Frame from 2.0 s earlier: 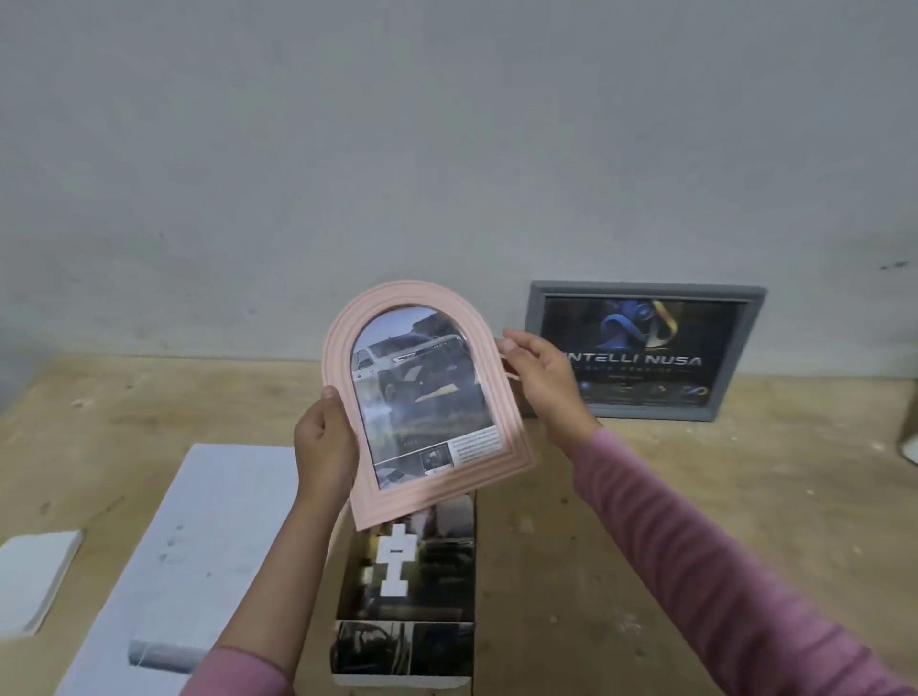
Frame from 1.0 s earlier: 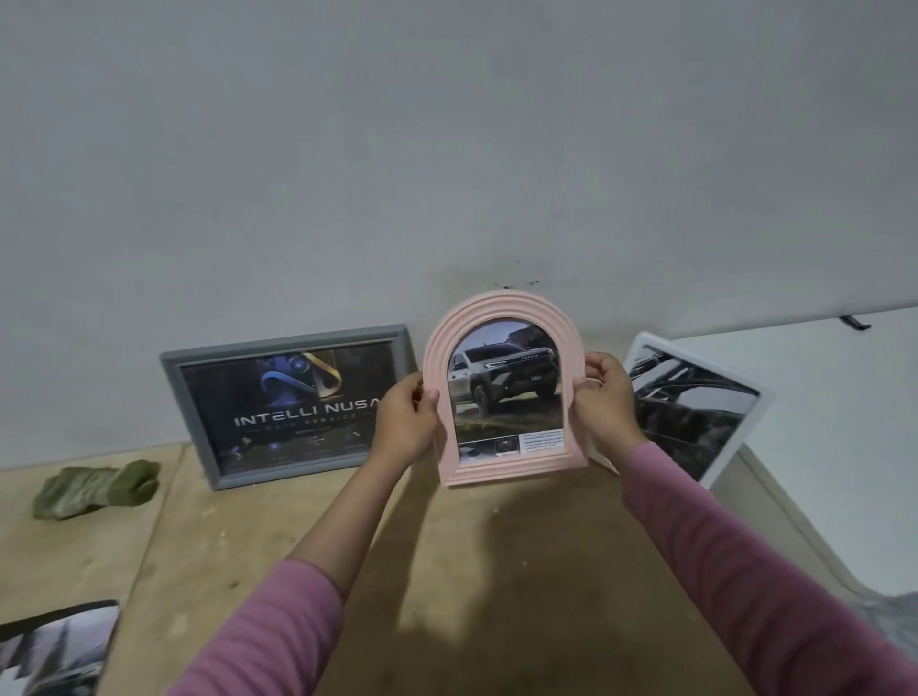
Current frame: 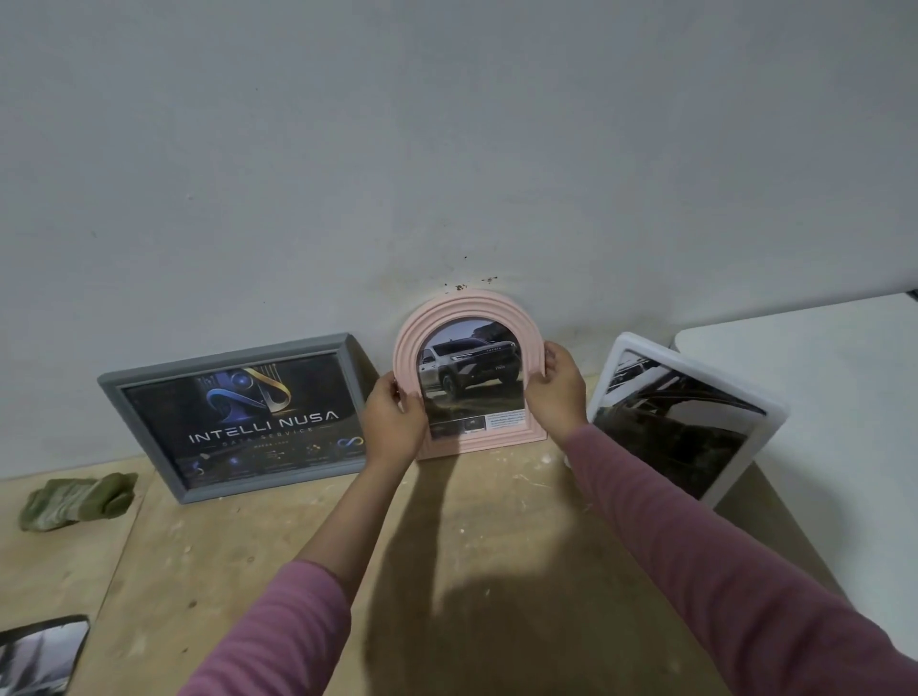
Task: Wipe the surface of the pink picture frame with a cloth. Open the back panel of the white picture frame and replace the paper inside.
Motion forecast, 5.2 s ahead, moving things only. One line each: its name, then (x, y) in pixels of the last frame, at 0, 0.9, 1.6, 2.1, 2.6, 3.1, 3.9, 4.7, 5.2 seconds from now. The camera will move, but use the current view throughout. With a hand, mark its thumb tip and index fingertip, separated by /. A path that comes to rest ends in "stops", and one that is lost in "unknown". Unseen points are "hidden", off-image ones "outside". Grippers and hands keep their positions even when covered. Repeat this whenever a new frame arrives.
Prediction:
white picture frame: (681, 419) (661, 437) (585, 434) (312, 629) outside outside outside outside outside
brown cardboard back panel with stand: hidden hidden hidden (367, 559) (283, 672) (345, 657) (367, 653) (365, 665) (362, 663)
printed paper with white taped patches: (681, 419) (654, 432) hidden hidden hidden hidden hidden hidden hidden
left hand: (412, 392)/(404, 375) (612, 417)/(590, 381) (509, 343)/(552, 397) (296, 552)/(316, 548) outside/(201, 694) (240, 667)/(254, 607) (306, 654)/(287, 597) (279, 623)/(278, 630) (274, 589)/(255, 619)
right hand: (536, 374)/(538, 345) (732, 491)/(770, 477) (650, 479)/(643, 469) (396, 630)/(409, 605) (424, 644)/(407, 667) (454, 661)/(436, 684) outside/(451, 612) outside/(454, 602) outside/(458, 601)

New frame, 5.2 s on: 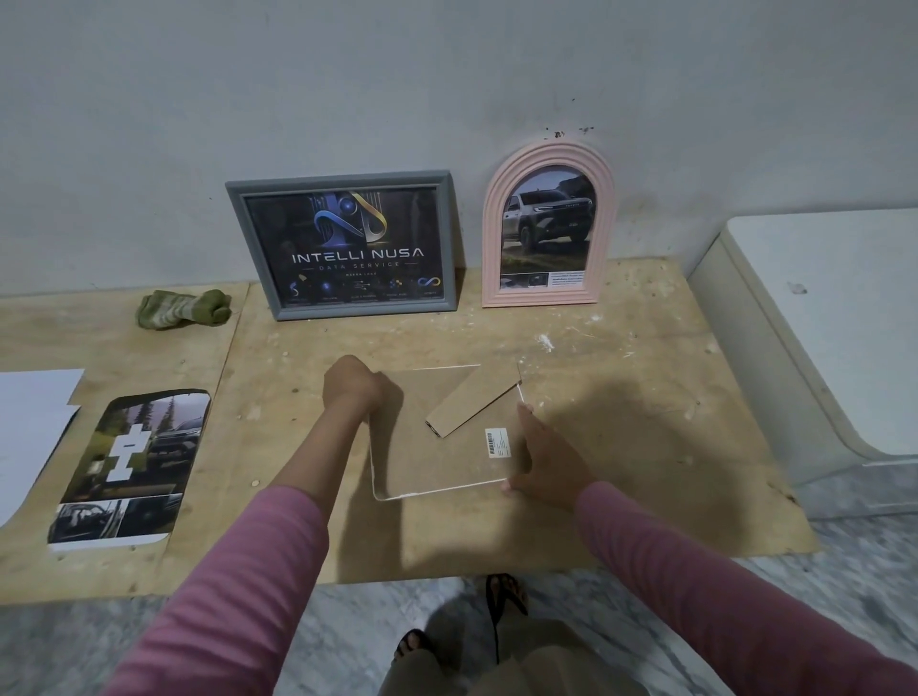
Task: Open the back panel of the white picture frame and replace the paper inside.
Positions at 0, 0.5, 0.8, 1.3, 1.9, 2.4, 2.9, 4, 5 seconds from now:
brown cardboard back panel with stand: (446, 431) (443, 434) (444, 429) (442, 414) (447, 416) (566, 426) (630, 423) (652, 406) (652, 406)
printed paper with white taped patches: hidden hidden hidden hidden hidden (420, 420) (420, 420) (420, 420) (451, 425)
left hand: (374, 375)/(363, 389) (367, 397)/(364, 400) (368, 381)/(367, 386) (368, 405)/(379, 384) (367, 408)/(372, 387) (501, 422)/(486, 423) (600, 434)/(583, 434) (525, 420)/(507, 407) (432, 453)/(387, 372)
right hand: (501, 486)/(523, 399) (498, 487)/(519, 399) (491, 485)/(519, 401) (488, 474)/(518, 397) (520, 424)/(513, 418) (650, 443)/(644, 433) (723, 444)/(725, 429) (608, 412)/(615, 383) (472, 424)/(488, 363)

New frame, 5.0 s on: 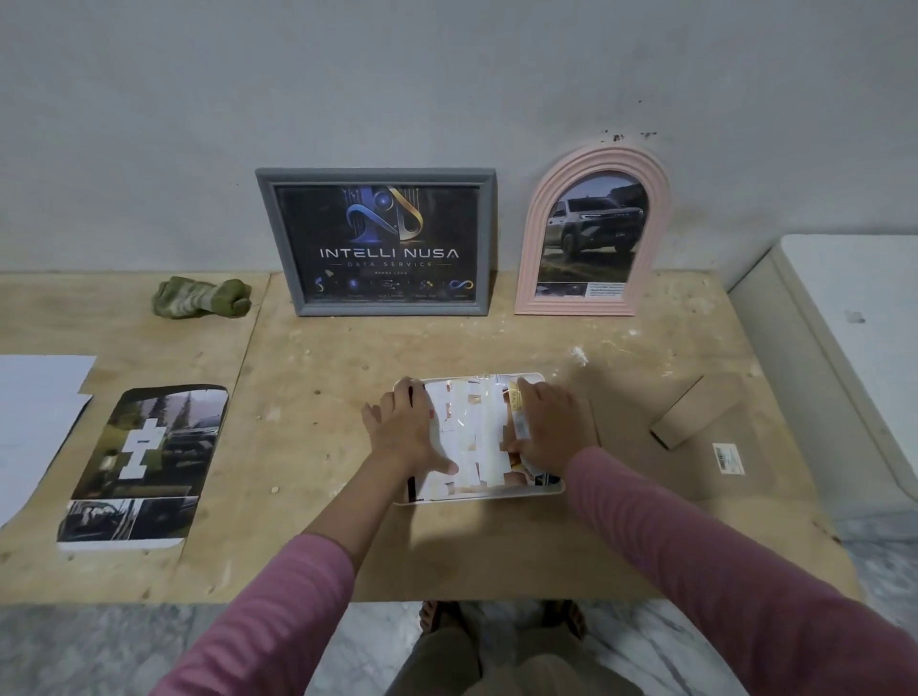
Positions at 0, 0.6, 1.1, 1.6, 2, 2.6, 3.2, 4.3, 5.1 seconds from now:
printed paper with white taped patches: (476, 436) (477, 424) (392, 389) (209, 455) (138, 461) (17, 455) (11, 436) stops
car brochure paper with white cross patch: (146, 464) (146, 464) (146, 464) (146, 464) (146, 464) (146, 464) (170, 464) (215, 385) (479, 433)
left hand: (459, 468)/(415, 379) (423, 410)/(407, 399) (321, 425)/(327, 435) (111, 535)/(107, 549) (26, 534)/(17, 550) outside (75, 496)/(36, 534) (153, 436)/(142, 445) (399, 430)/(404, 422)
right hand: (503, 440)/(522, 376) (544, 400)/(549, 411) (446, 354)/(449, 355) (229, 391)/(211, 382) (142, 393)/(129, 384) (25, 390)/(21, 372) (123, 417)/(148, 384) (243, 350)/(252, 341) (541, 442)/(553, 430)

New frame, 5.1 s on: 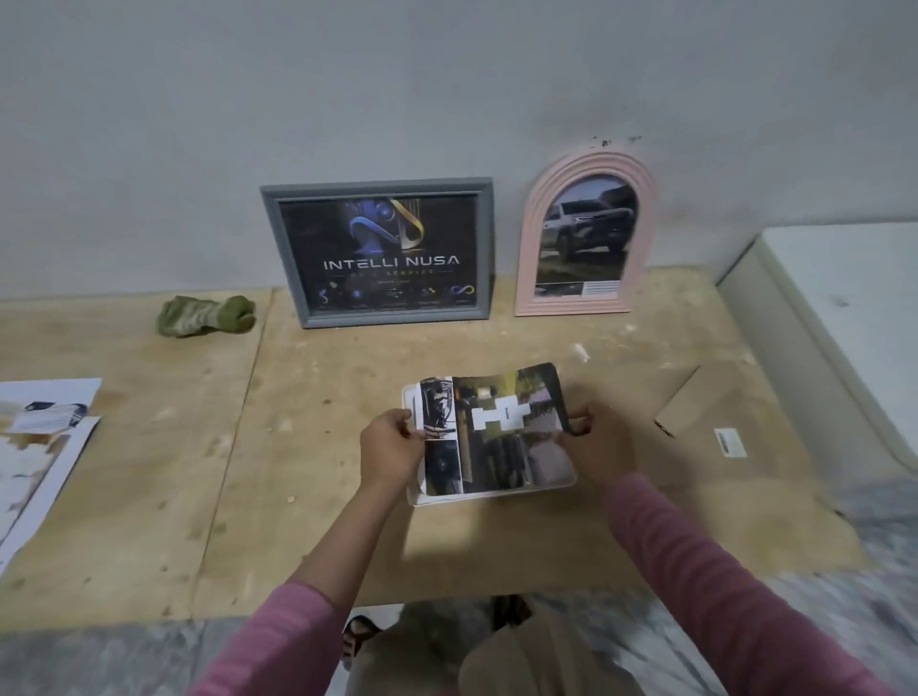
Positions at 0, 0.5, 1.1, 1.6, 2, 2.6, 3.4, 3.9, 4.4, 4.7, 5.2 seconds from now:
white picture frame: (491, 459) (491, 459) (491, 459) (491, 459) (491, 459) (491, 459) (491, 459) (491, 459) (491, 459) (485, 440) (484, 440)
brown cardboard back panel with stand: (681, 422) (681, 422) (681, 422) (681, 422) (753, 425) (785, 431) (555, 439) (502, 446) (503, 453) (506, 459) (510, 458)
left hand: (413, 433)/(417, 425) (419, 455)/(424, 429) (453, 467)/(429, 418) (546, 436)/(527, 403) (643, 432)/(627, 437) (655, 437)/(640, 442) (435, 440)/(428, 425) (417, 460)/(415, 450) (429, 483)/(422, 468) (427, 496)/(420, 467) (430, 484)/(419, 471)
right hand: (553, 437)/(563, 424) (546, 452)/(553, 430) (533, 461)/(538, 416) (614, 433)/(637, 399) (723, 432)/(750, 413) (737, 420)/(753, 407) (570, 423)/(583, 414) (560, 438)/(563, 430) (570, 461)/(561, 445) (571, 473)/(569, 460) (561, 478)/(569, 457)

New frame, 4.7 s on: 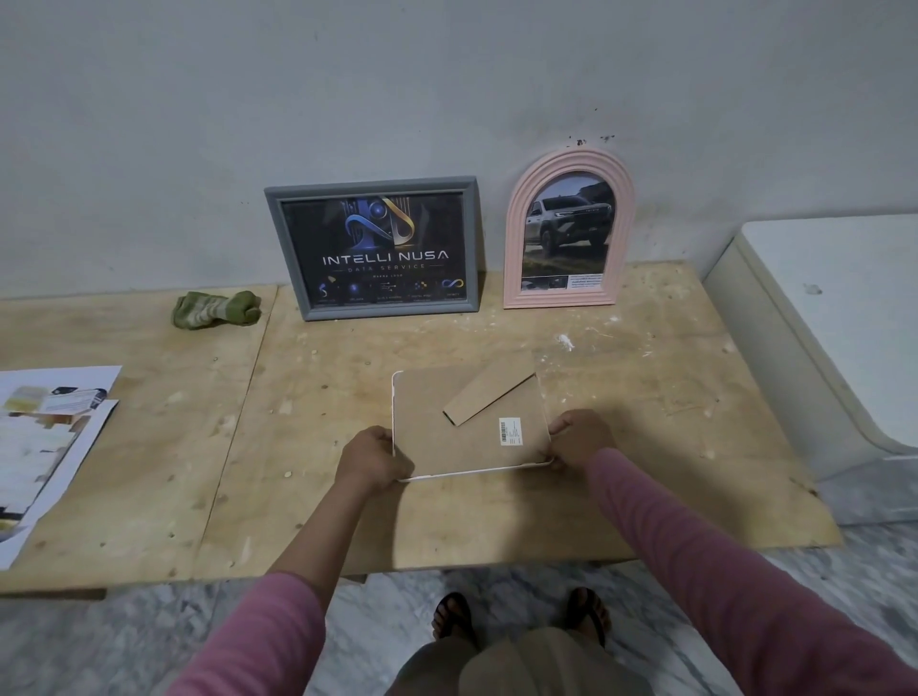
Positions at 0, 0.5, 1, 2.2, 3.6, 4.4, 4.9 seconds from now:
white picture frame: (470, 423) (470, 423) (474, 399) (478, 403) (483, 416) (480, 396) (485, 356)
brown cardboard back panel with stand: (470, 420) (471, 421) (475, 397) (478, 402) (483, 417) (477, 396) (475, 353)
left hand: (409, 468)/(405, 444) (413, 457)/(404, 447) (413, 464)/(405, 436) (396, 348)/(391, 378) (399, 372)/(397, 389) (420, 402)/(421, 394) (418, 351)/(418, 355)
right hand: (550, 453)/(547, 439) (541, 457)/(549, 438) (531, 386)/(531, 391) (542, 354)/(541, 367) (523, 352)/(538, 335) (500, 411)/(542, 354) (487, 395)/(484, 365)

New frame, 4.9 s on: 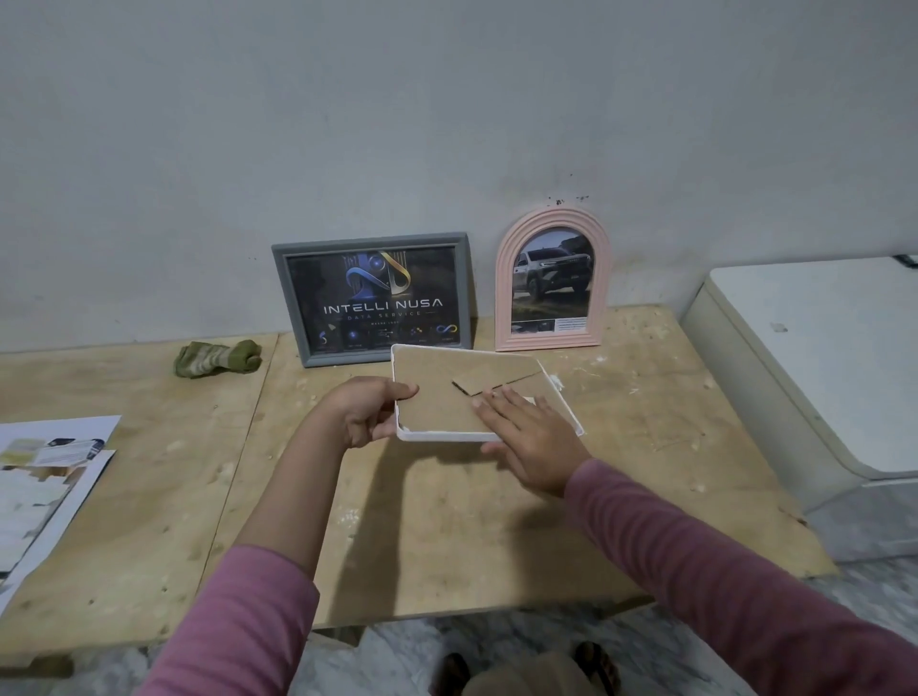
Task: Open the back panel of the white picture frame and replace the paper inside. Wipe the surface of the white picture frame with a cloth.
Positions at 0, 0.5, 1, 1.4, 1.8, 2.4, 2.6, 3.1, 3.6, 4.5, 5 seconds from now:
white picture frame: (480, 395) (485, 362) (447, 371) (413, 394) (423, 421) (348, 356) (292, 357) (72, 392) (59, 386) (152, 272) (281, 299)
car brochure paper with white cross patch: hidden (485, 362) (447, 373) (413, 395) (423, 421) (348, 356) (292, 357) (72, 392) (59, 386) (152, 272) (281, 299)
green striped cloth: (217, 357) (217, 357) (217, 357) (217, 357) (217, 357) (217, 357) (217, 357) (217, 357) (191, 351) (243, 308) (353, 246)
left hand: (416, 391)/(417, 395) (393, 369)/(403, 390) (383, 405)/(402, 401) (334, 416)/(352, 417) (340, 384)/(342, 408) (337, 413)/(339, 394) (259, 402)/(270, 393) (29, 426)/(44, 410) (6, 411)/(29, 399) (102, 296)/(101, 310) (213, 309)/(239, 313)
right hand: (484, 431)/(480, 404) (547, 345)/(520, 351) (511, 341)/(485, 357) (475, 305)/(460, 319) (469, 342)/(458, 360) (442, 361)/(436, 364) (396, 351)/(384, 355) (212, 372)/(227, 367) (209, 352)/(210, 353) (301, 321)/(243, 297) (385, 259)/(362, 217)

